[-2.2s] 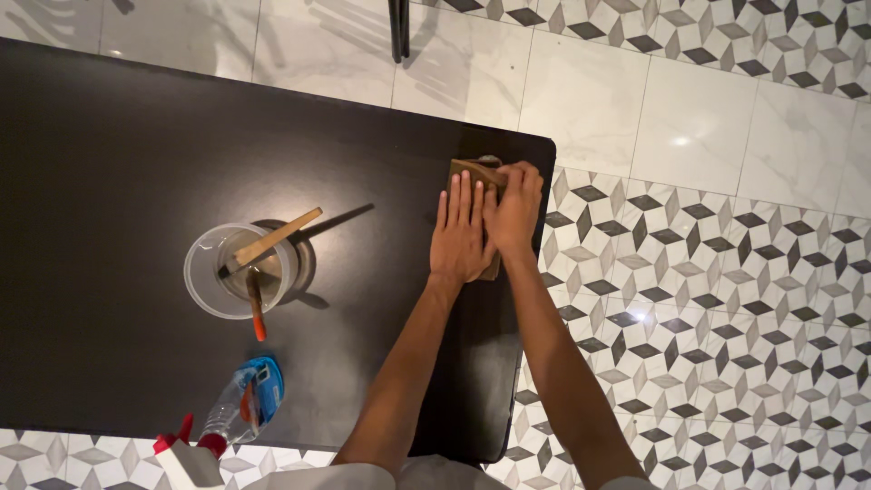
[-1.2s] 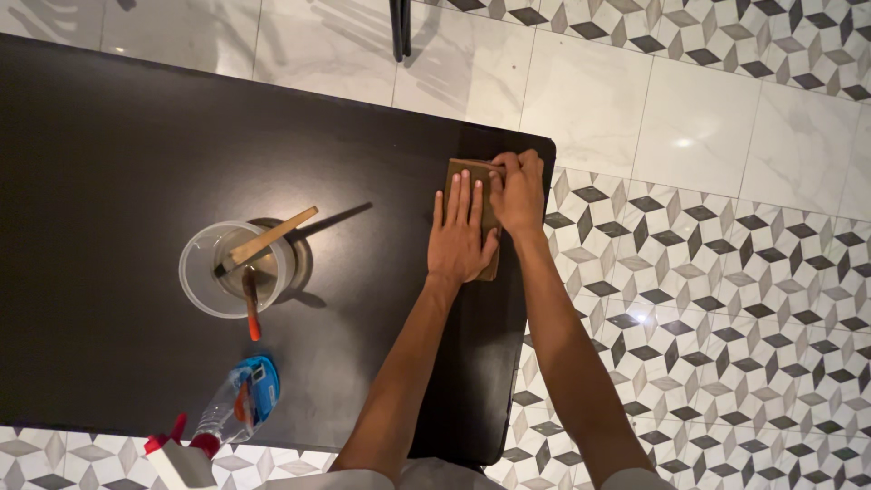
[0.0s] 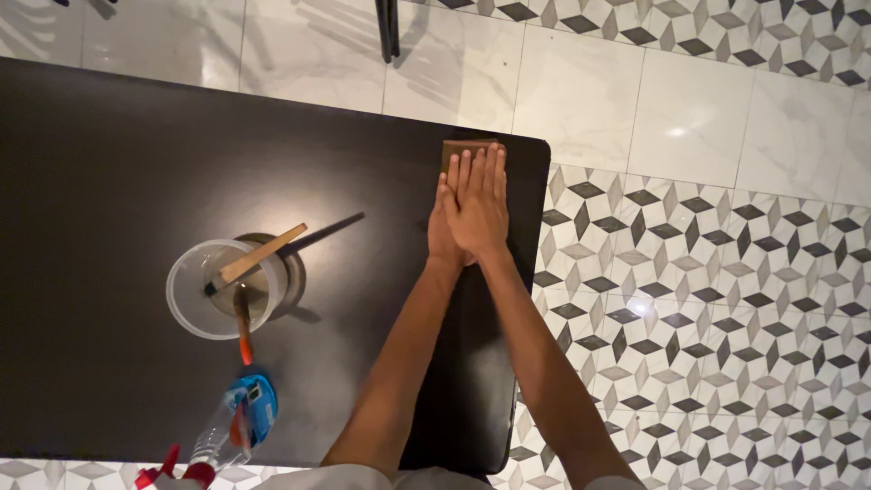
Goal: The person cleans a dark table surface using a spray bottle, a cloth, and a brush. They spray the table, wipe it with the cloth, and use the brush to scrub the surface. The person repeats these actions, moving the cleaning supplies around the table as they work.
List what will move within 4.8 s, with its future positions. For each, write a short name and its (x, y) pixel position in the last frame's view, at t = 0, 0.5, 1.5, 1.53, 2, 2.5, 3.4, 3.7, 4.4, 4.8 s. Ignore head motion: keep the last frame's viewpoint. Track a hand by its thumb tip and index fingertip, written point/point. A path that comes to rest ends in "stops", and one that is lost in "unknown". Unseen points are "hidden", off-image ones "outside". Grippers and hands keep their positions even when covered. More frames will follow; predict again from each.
folded brown cloth: (470, 199) (466, 173) (470, 252) (470, 258) (463, 321) (454, 382) (445, 476) (447, 488) (451, 471) (455, 443)
left hand: (487, 216)/(484, 162) (488, 184)/(480, 132) (488, 271)/(479, 224) (489, 277)/(478, 229) (485, 341)/(474, 298) (478, 405)/(466, 363) outside/(454, 477) outside outside/(460, 465) (474, 461)/(469, 432)
right hand: (446, 185)/(485, 150) (443, 154)/(483, 116) (444, 245)/(485, 204) (444, 250)/(485, 210) (440, 315)/(480, 277) (434, 377)/(471, 341) (424, 472)/(460, 434) (424, 483)/(462, 449) (430, 468)/(468, 435) (435, 442)/(464, 406)

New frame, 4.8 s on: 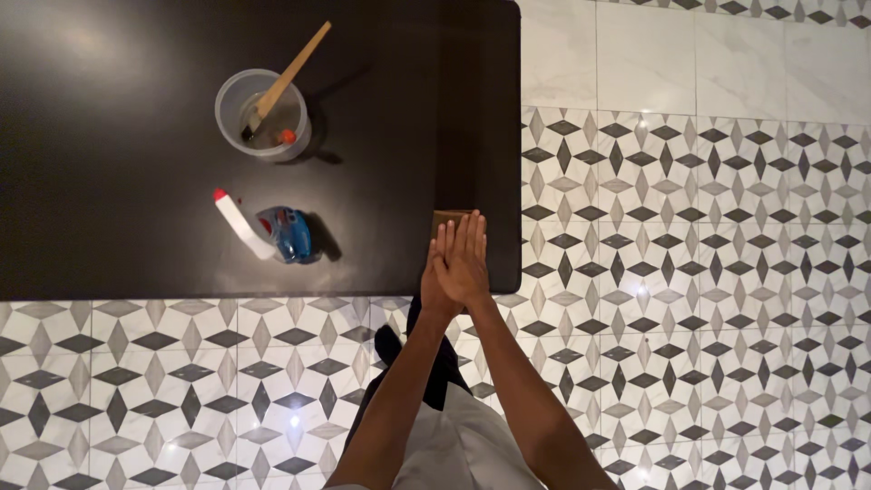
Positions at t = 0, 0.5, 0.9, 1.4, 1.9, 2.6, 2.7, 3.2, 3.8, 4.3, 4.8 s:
folded brown cloth: (456, 252) (454, 232) (457, 209) (456, 174) (455, 126) (453, 64) (454, 58) (454, 24) (450, 9) (449, 3) (454, 31)
left hand: (476, 271)/(466, 230) (476, 251)/(464, 208) (478, 229)/(464, 182) (476, 194)/(462, 145) (477, 142)/(462, 91) (473, 80)/(461, 29) (474, 74)/(460, 24) (473, 33)/outside (470, 9)/outside (468, 12)/outside (471, 44)/outside
right hand: (438, 254)/(460, 218) (436, 224)/(465, 190) (438, 196)/(470, 163) (438, 158)/(469, 122) (437, 111)/(469, 75) (435, 47)/(467, 10) (435, 40)/(467, 4) (435, 4)/outside outside (433, 1)/outside (434, 33)/outside

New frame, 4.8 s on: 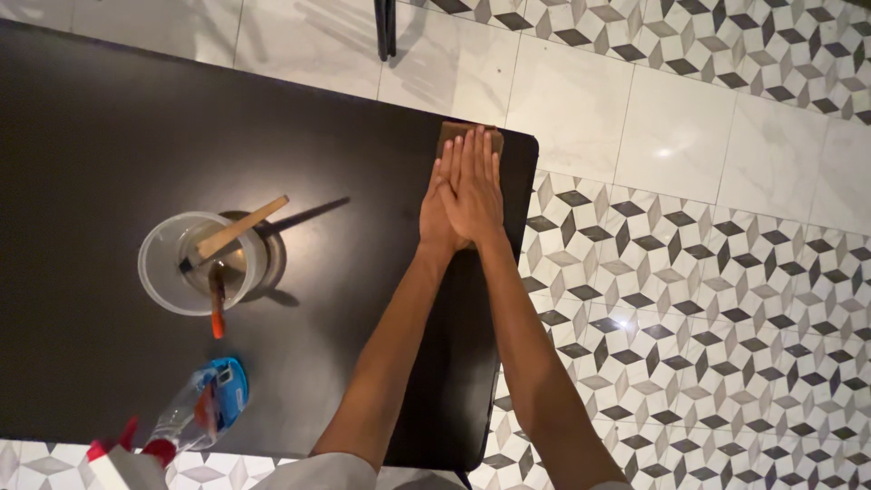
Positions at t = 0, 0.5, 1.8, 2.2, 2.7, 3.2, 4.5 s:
folded brown cloth: (465, 182) (464, 250) (428, 430) (426, 445) (421, 450) (425, 450) (441, 358)
left hand: (483, 197)/(472, 148) (479, 261)/(468, 214) (448, 454)/(431, 418) (436, 469)/(426, 444) (431, 485)/(421, 463) (433, 478)/(426, 453) (449, 389)/(444, 348)
right hand: (442, 179)/(468, 133) (440, 245)/(464, 202) (405, 436)/(429, 398) (402, 454)/(427, 417) (398, 466)/(421, 429) (398, 466)/(424, 429) (414, 368)/(442, 328)

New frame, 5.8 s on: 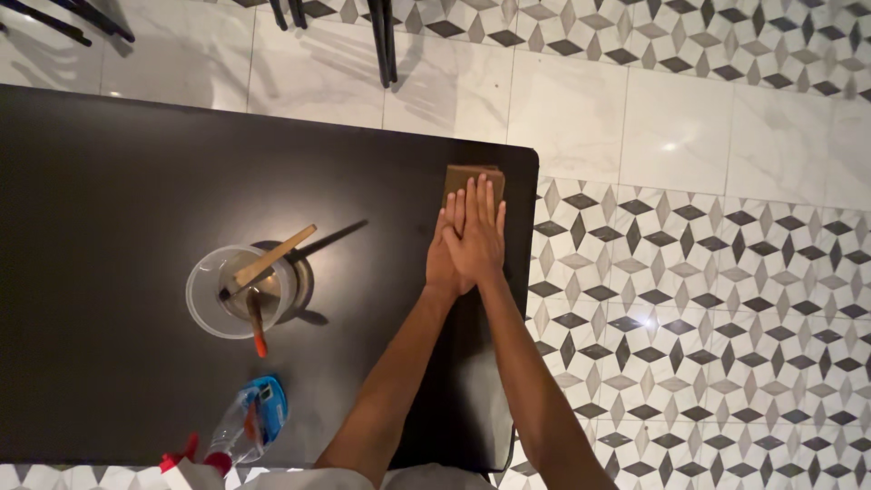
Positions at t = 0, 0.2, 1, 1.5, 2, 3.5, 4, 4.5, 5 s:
folded brown cloth: (472, 218) (472, 201) (469, 157) (469, 184) (476, 251) (472, 446) (465, 477) (463, 486) (467, 488)
left hand: (485, 245)/(472, 198) (484, 226)/(473, 179) (482, 180)/(471, 134) (482, 212)/(468, 167) (488, 283)/(477, 237) (488, 489)/(474, 450) outside outside outside
right hand: (446, 225)/(473, 181) (446, 206)/(472, 160) (444, 164)/(468, 120) (446, 195)/(469, 150) unknown

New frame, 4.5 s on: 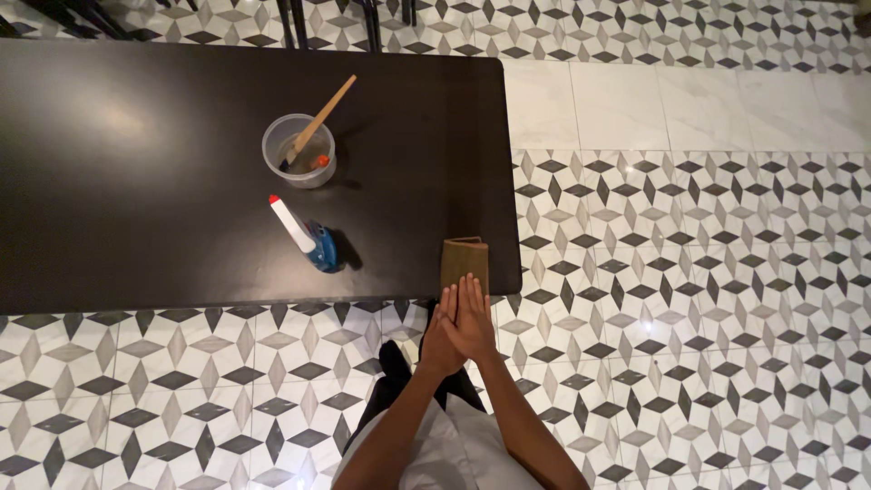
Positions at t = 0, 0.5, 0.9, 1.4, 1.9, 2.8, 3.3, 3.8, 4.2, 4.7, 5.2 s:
folded brown cloth: (464, 275) (467, 277) (462, 279) (459, 276) (438, 246) (241, 179) (273, 204) (271, 200) stops
short brush with orange-tipped handle: (317, 163) (317, 163) (317, 163) (317, 163) (317, 163) (317, 163) (317, 163) (338, 176) (336, 176) (338, 183) (335, 183)
left hand: (475, 336)/(464, 293) (450, 330)/(456, 311) (442, 308)/(436, 306) (454, 299)/(442, 299) (421, 258)/(413, 245) (236, 195)/(245, 173) (272, 200)/(277, 181) (296, 216)/(297, 175) stops
right hand: (441, 314)/(465, 278) (447, 315)/(469, 285) (454, 318)/(463, 286) (461, 311)/(462, 287) (466, 279)/(456, 267) (378, 227)/(373, 219) (357, 204)/(373, 181) (337, 179)/(340, 164) (346, 179)/(340, 174) (354, 186)/(346, 184) (340, 188)/(341, 188)

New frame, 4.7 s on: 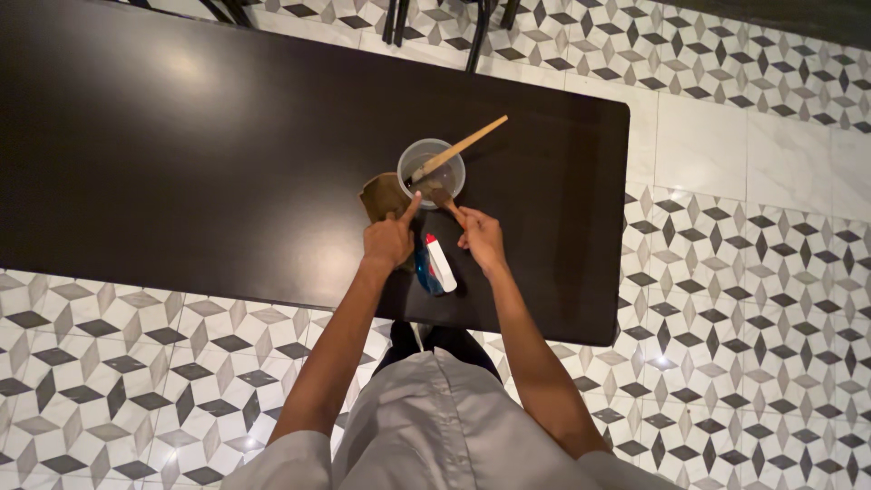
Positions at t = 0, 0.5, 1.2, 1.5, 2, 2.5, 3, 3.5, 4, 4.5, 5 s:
folded brown cloth: (388, 212) (387, 213) (386, 214) (384, 216) (384, 218) (384, 217) (383, 216) (384, 215) (350, 192) (287, 161) (586, 262)
short brush with orange-tipped handle: (450, 207) (454, 211) (467, 218) (466, 220) (465, 218) (460, 211) (459, 216) (470, 222) (629, 248) (678, 301) (718, 322)
left hand: (411, 234)/(417, 191) (410, 234)/(417, 191) (412, 234)/(415, 191) (411, 235)/(414, 193) (412, 236)/(415, 194) (412, 235)/(413, 192) (413, 235)/(413, 191) (411, 233)/(412, 189) (346, 213)/(345, 176) (288, 203)/(266, 153) (582, 269)/(588, 260)
right hand: (470, 215)/(459, 209) (462, 218)/(459, 216) (476, 220)/(474, 218) (479, 222)/(476, 220) (479, 219)/(479, 218) (474, 223)/(464, 203) (476, 231)/(465, 208) (486, 234)/(482, 213) (634, 270)/(630, 254) (679, 320)/(668, 302) (713, 348)/(700, 332)

